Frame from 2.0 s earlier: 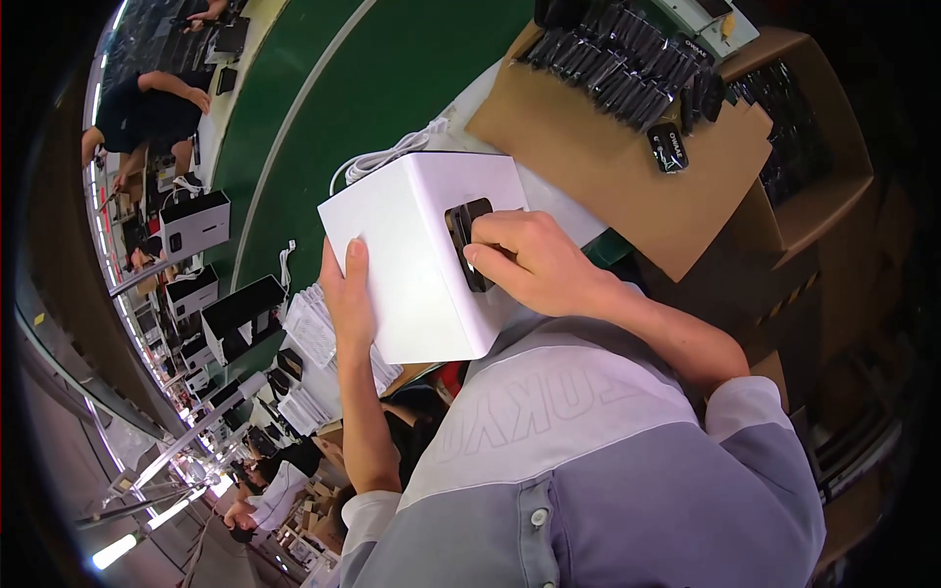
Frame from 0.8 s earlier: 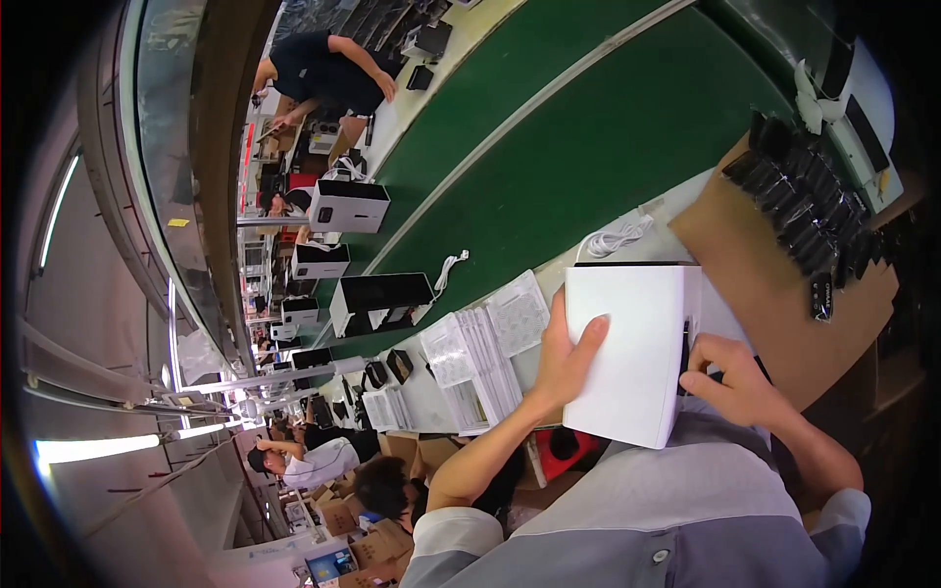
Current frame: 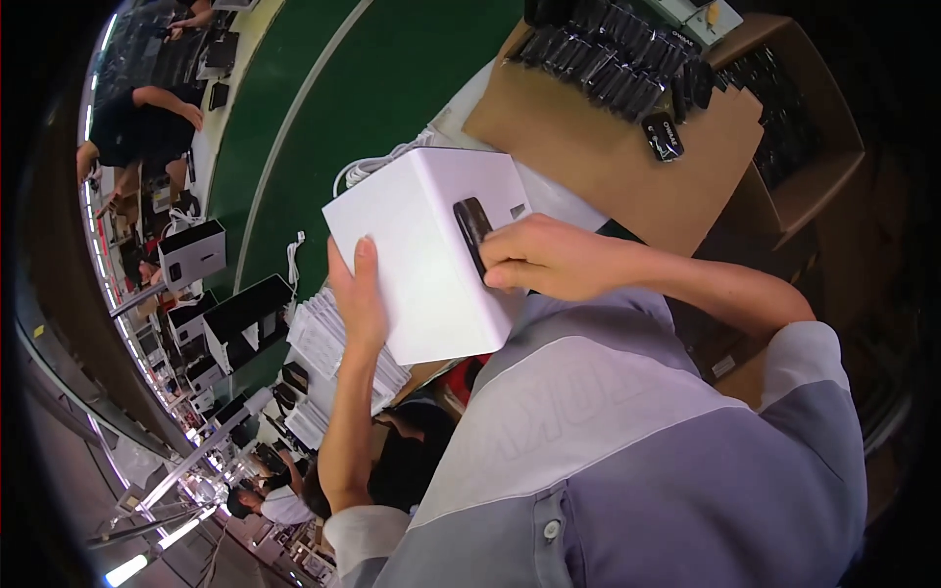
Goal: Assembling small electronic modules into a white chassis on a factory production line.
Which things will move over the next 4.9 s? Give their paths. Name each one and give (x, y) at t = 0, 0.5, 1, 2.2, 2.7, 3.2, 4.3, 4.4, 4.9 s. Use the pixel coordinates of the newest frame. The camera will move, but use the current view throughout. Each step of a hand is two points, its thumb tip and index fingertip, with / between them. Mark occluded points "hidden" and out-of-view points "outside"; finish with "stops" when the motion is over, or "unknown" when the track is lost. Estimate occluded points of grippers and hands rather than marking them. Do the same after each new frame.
white chassis with power cord: (426, 253) (427, 243) (431, 245) (430, 250) (442, 249) (321, 59) outside stops
black control panel: (473, 238) (474, 229) (470, 229) (477, 232) (495, 227) hidden hidden hidden hidden
left hand: (363, 237)/(359, 218) (359, 229)/(360, 213) (354, 230)/(354, 214) (360, 235)/(348, 213) (384, 261)/(385, 249) (276, 41)/(276, 50) (372, 33)/(374, 35) (443, 111)/(445, 111) (330, 316)/(312, 311)
right hand: (494, 283)/(516, 278) (514, 252)/(536, 253) (550, 100)/(548, 63) (443, 92)/(444, 79) (551, 179)/(553, 150) (540, 158)/(534, 128) (545, 175)/(539, 146) (543, 167)/(536, 136) (544, 150)/(533, 120)

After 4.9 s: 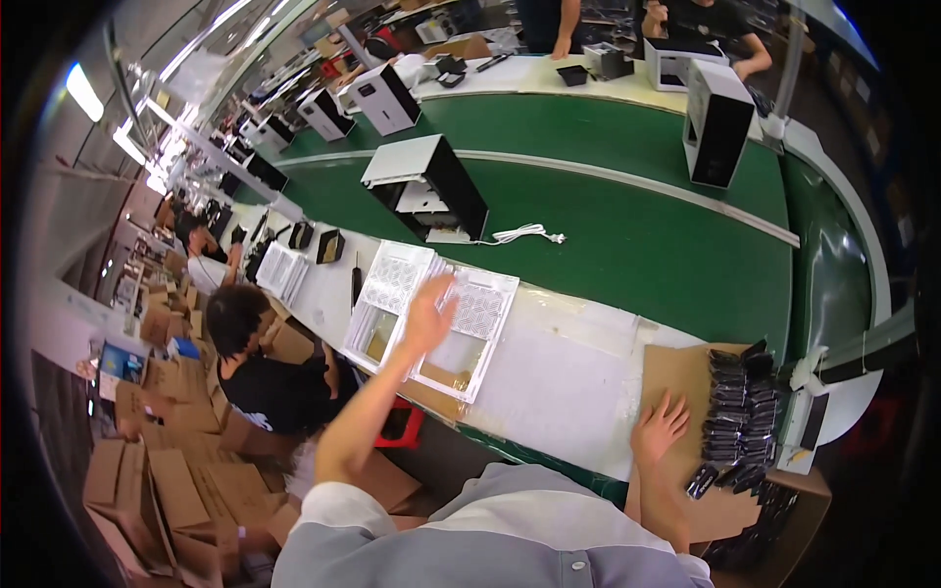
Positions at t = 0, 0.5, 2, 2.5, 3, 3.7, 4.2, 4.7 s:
white chassis with power cord: (426, 188) (431, 185) (592, 386) stops
white grille cover panel: (384, 301) (384, 301) (384, 301) (389, 301) (434, 276) (616, 434) (600, 414) (596, 391)
left hand: (454, 301)/(453, 281) (413, 180)/(428, 145) (607, 322)/(623, 297) (400, 346)/(388, 335) (412, 342)/(406, 330) (548, 365)/(540, 319) (595, 317)/(600, 305) (612, 303)/(617, 296)
right hand: (651, 409)/(671, 391) (653, 425)/(673, 409) (637, 430)/(648, 433) (660, 449)/(657, 447) (678, 459)/(687, 448) (695, 493)/(701, 473) (599, 494)/(583, 496) (572, 460)/(553, 467)

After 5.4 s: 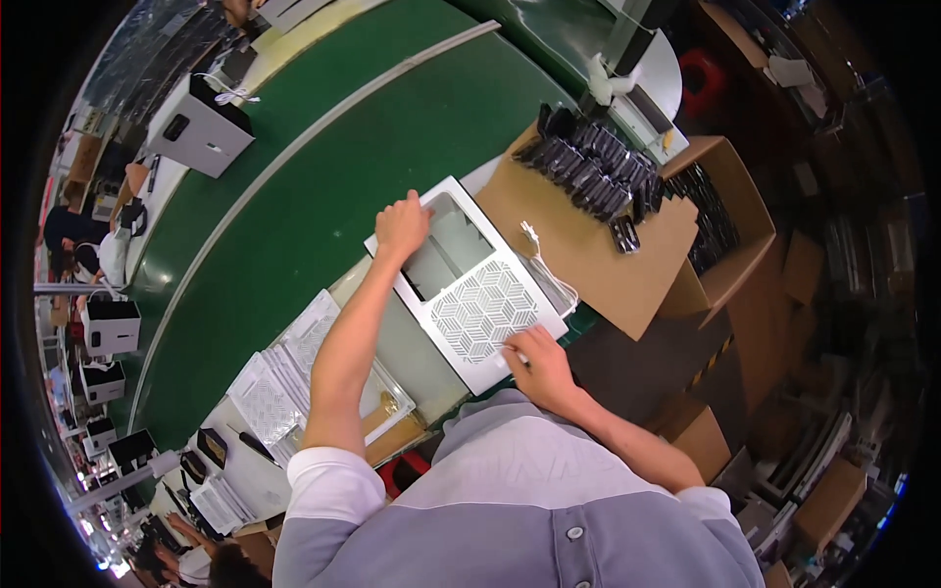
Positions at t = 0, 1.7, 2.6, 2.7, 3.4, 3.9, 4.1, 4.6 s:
white chassis with power cord: (466, 287) (493, 270) (452, 267) stops
white grille cover panel: (466, 284) (489, 257) hidden hidden hidden hidden hidden hidden
black control panel: (625, 235) (637, 246) (635, 332) (630, 332) (625, 321) (650, 297) (663, 282) (720, 301)
left hand: (426, 213)/(410, 207) (504, 353)/(486, 343) (608, 319)/(603, 282) (606, 316)/(603, 294) (559, 317)/(552, 297) (573, 308)/(568, 292) (573, 317)/(575, 300) (599, 313)/(591, 287)
right hand: (506, 352)/(509, 344) (623, 257)/(628, 256) (633, 290)/(631, 281) (630, 291)/(625, 279) (612, 287)/(618, 305) (612, 293)/(620, 306) (622, 287)/(628, 300) (649, 312)/(650, 315)

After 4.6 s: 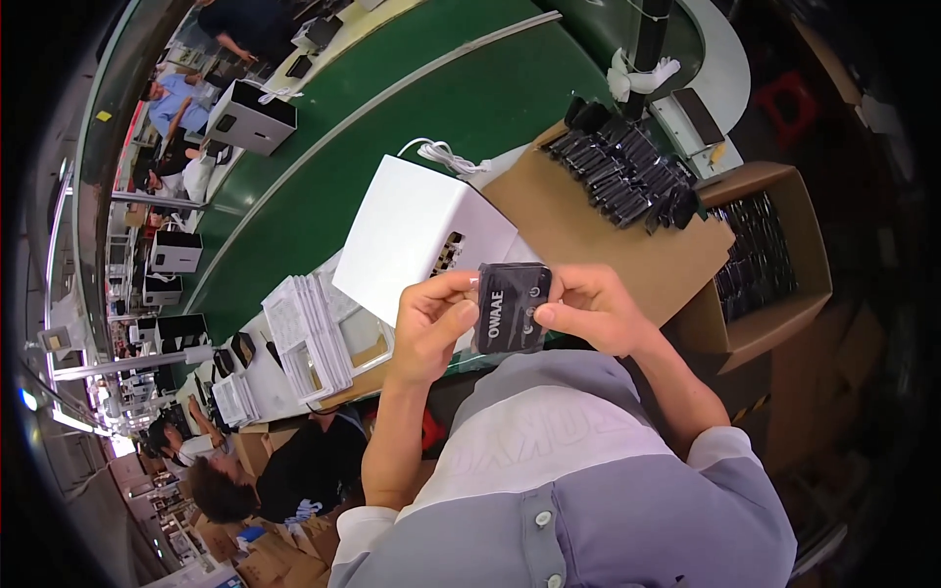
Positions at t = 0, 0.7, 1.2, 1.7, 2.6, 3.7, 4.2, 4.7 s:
white chassis with power cord: (419, 238) (419, 238) (419, 238) (419, 238) (434, 253) (450, 252) (432, 262) (430, 259)
black control panel: (512, 307) (507, 280) (507, 264) (503, 265) (553, 277) (535, 260) (492, 260) (475, 256)
left hand: (472, 298)/(485, 274) (498, 293)/(493, 280) (512, 293)/(501, 267) (505, 300)/(500, 263) (392, 225)/(398, 241) (521, 334)/(526, 325) (396, 239)/(375, 215) (401, 238)/(384, 215)
right hand: (541, 314)/(551, 319) (529, 284)/(535, 273) (521, 280)/(517, 281) (514, 276)/(516, 282) (563, 271)/(568, 281) (545, 255)/(545, 266) (494, 257)/(503, 269) (477, 257)/(487, 266)

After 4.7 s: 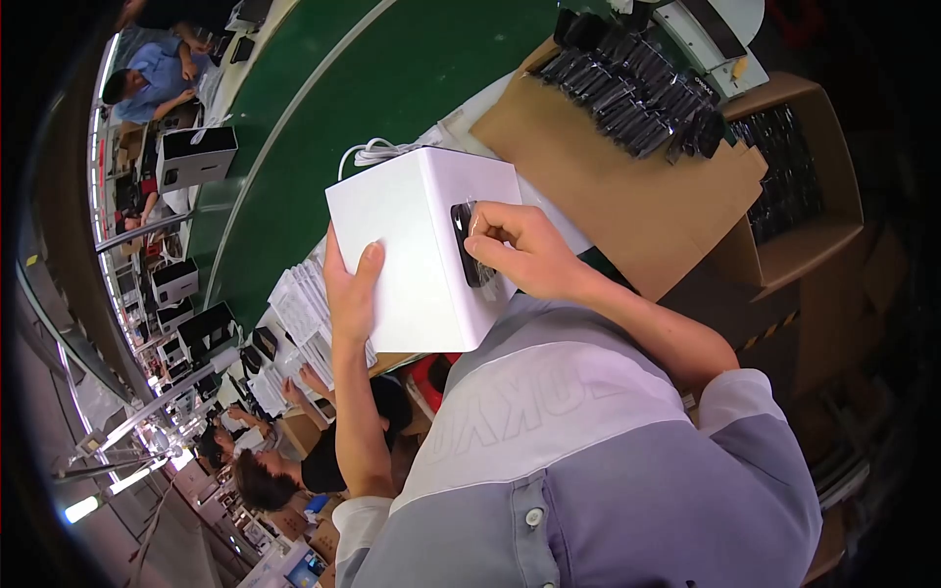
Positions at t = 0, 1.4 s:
right hand: (473, 245)/(488, 253) (481, 285)/(503, 273)

